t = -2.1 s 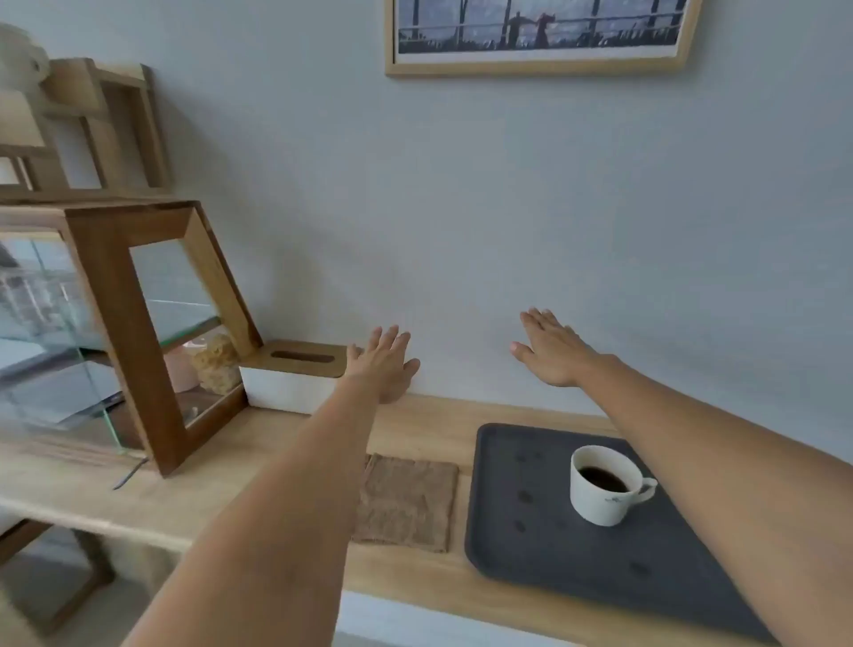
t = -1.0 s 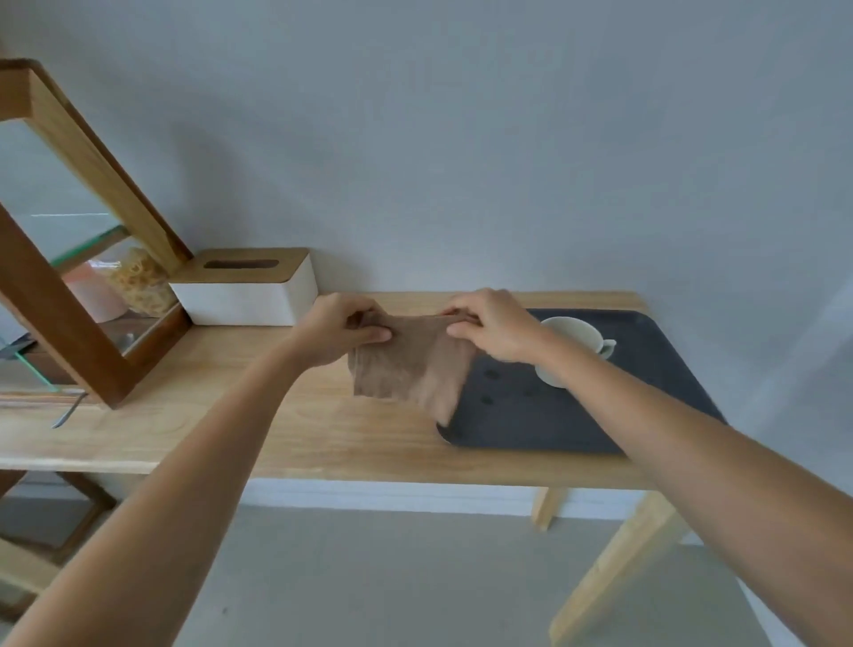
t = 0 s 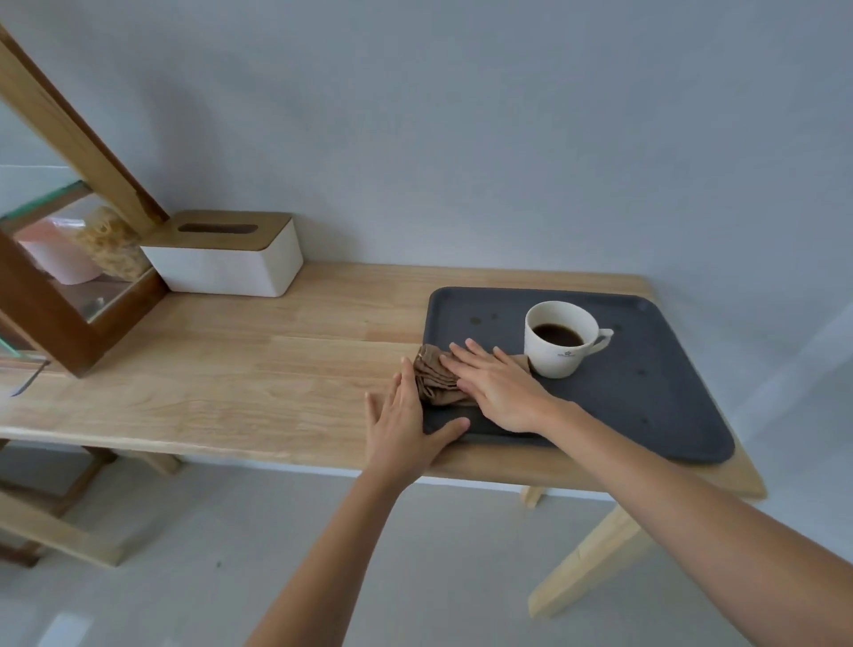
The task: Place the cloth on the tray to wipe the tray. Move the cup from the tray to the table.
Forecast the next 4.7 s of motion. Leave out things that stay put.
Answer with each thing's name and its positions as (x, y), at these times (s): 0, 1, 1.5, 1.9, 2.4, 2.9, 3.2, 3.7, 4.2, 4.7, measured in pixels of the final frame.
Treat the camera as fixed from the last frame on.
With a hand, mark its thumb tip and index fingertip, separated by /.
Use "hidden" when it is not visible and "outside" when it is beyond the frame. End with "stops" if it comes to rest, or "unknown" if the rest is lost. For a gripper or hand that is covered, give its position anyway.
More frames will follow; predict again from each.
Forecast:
brown cloth: (450, 378) (444, 305) (446, 356) (503, 405) (611, 401) (540, 406) (581, 406) (617, 415) stops
white coffee cup: (560, 340) (560, 340) (560, 340) (560, 340) (560, 340) (560, 340) (560, 340) (560, 340) (530, 314) (470, 291)
left hand: (466, 415)/(401, 355) (466, 414)/(412, 361) (485, 432)/(410, 365) (485, 433)/(412, 366) (484, 433)/(413, 367) (519, 422)/(418, 363) (537, 423)/(436, 361) (545, 367)/(497, 325) (530, 338)/(504, 306) (469, 311)/(448, 285)
right hand: (461, 379)/(444, 351) (455, 312)/(435, 283) (436, 366)/(439, 336) (502, 412)/(487, 387) (621, 410)/(609, 383) (555, 411)/(529, 384) (602, 415)/(571, 396) (619, 362)/(624, 314) (548, 338)/(549, 303) (485, 312)/(489, 281)

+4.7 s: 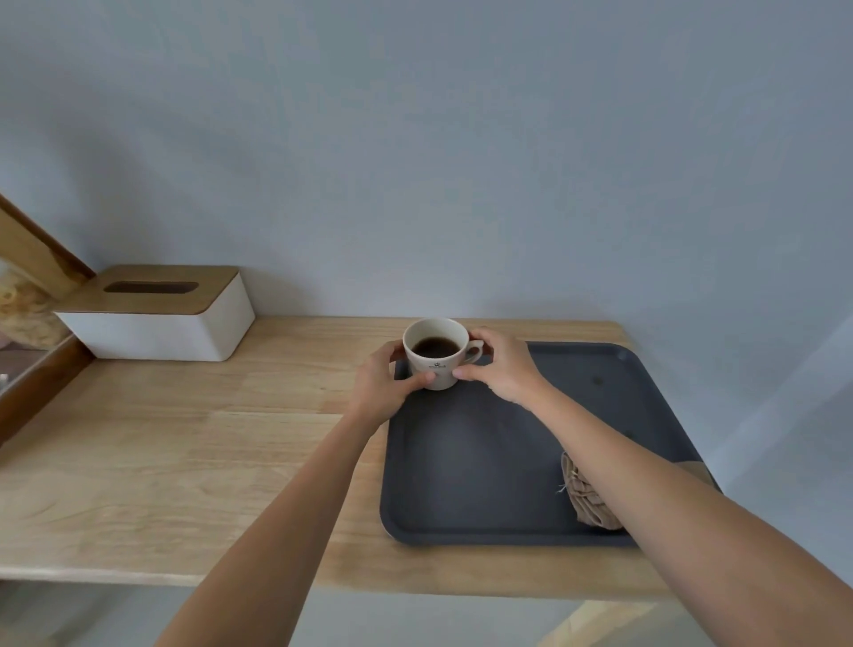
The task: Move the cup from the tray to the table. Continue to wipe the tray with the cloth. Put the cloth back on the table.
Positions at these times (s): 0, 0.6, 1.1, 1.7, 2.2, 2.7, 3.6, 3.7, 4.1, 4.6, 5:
brown cloth: (593, 494) (605, 487) (522, 418) (568, 376) (571, 429) (575, 386) (629, 485) (637, 486) (638, 470) (474, 458) (294, 359)
left hand: (435, 376)/(412, 346) (483, 465)/(435, 413) (482, 469)/(443, 416) (484, 465)/(439, 416) (484, 467)/(442, 418) (485, 465)/(443, 418) (626, 508)/(613, 446) (647, 514)/(622, 448) (605, 439)/(583, 450) (442, 417)/(425, 404) (267, 360)/(264, 343)
right hand: (454, 376)/(457, 340) (605, 502)/(575, 456) (500, 427)/(485, 391) (556, 380)/(547, 352) (568, 430)/(550, 394) (568, 387)/(556, 358) (679, 511)/(662, 495) (680, 493)/(671, 499) (679, 392)/(663, 419) (506, 346)/(531, 373) (336, 341)/(338, 344)

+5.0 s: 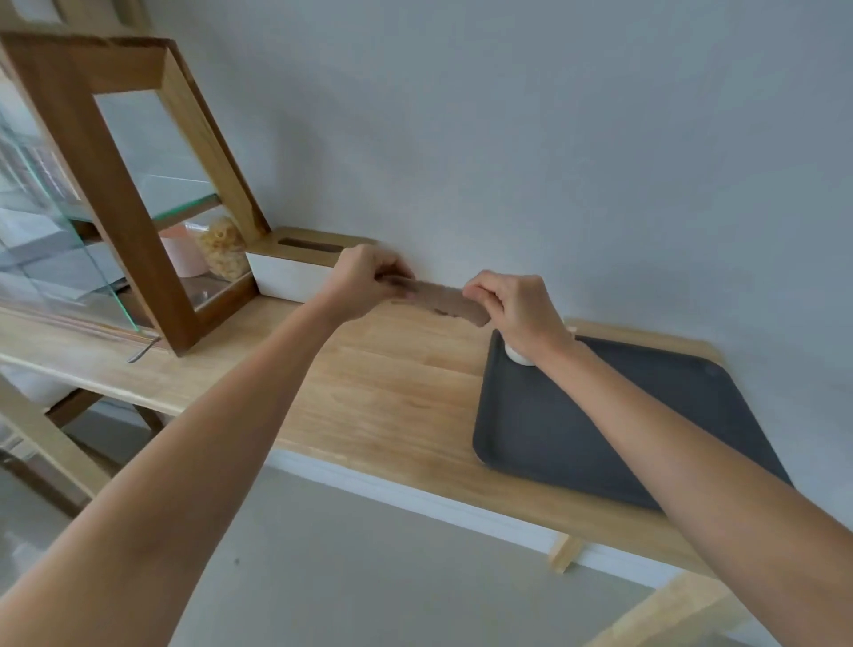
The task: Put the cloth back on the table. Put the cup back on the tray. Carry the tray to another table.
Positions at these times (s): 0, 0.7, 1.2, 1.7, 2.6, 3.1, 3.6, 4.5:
brown cloth: (437, 299) (402, 393) (420, 391) (420, 391) (420, 391) (420, 391) (420, 391) hidden
white coffee cup: (517, 352) (517, 352) (517, 352) (544, 338) (624, 382) (617, 382) (703, 402) hidden
dark gray tray: (620, 420) (620, 420) (620, 420) (620, 420) (620, 420) (618, 428) (681, 449) hidden
left hand: (410, 301)/(411, 287) (382, 420)/(402, 359) (499, 355)/(487, 311) (540, 363)/(523, 330) (626, 416)/(598, 364) (503, 376)/(500, 370) (560, 360)/(564, 358) outside
right hand: (469, 292)/(467, 297) (410, 414)/(437, 373) (564, 350)/(589, 315) (563, 361)/(567, 330) (655, 417)/(660, 375) (760, 434)/(751, 412) outside unknown

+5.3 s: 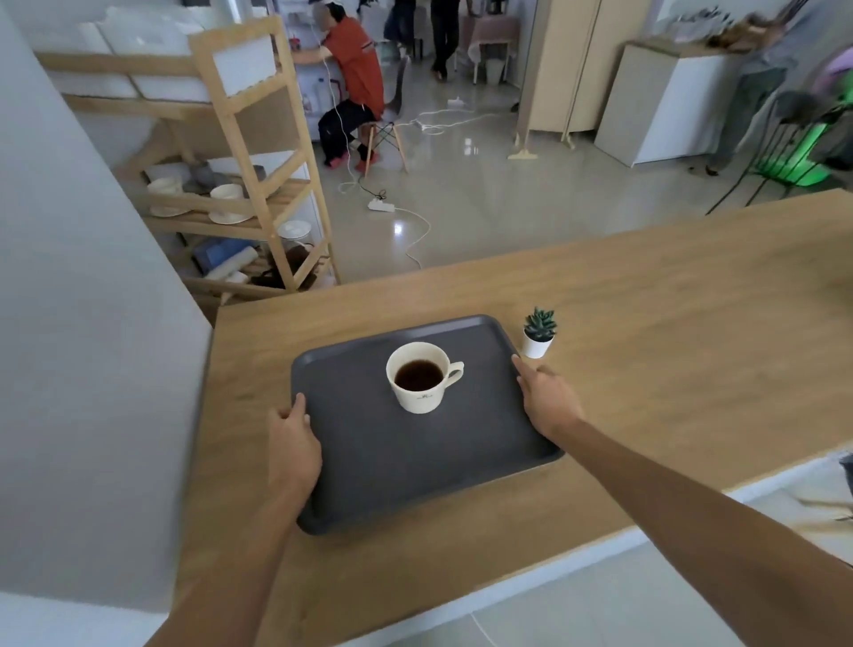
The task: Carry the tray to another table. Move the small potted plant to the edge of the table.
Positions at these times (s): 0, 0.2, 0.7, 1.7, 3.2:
white coffee cup: (418, 376) (418, 368) (423, 359) (423, 359) hidden
dark gray tray: (417, 419) (416, 406) (420, 397) (414, 393) (414, 393)
small succulent in white pot: (538, 334) (538, 334) (538, 334) (537, 334) (235, 302)
left hand: (300, 415)/(294, 391) (310, 404)/(303, 382) (321, 392)/(314, 374) (531, 341)/(544, 339) (235, 308)/(234, 300)
right hand: (522, 376)/(514, 354) (513, 369)/(507, 349) (511, 361)/(507, 344) (562, 348)/(550, 338) (256, 314)/(240, 301)

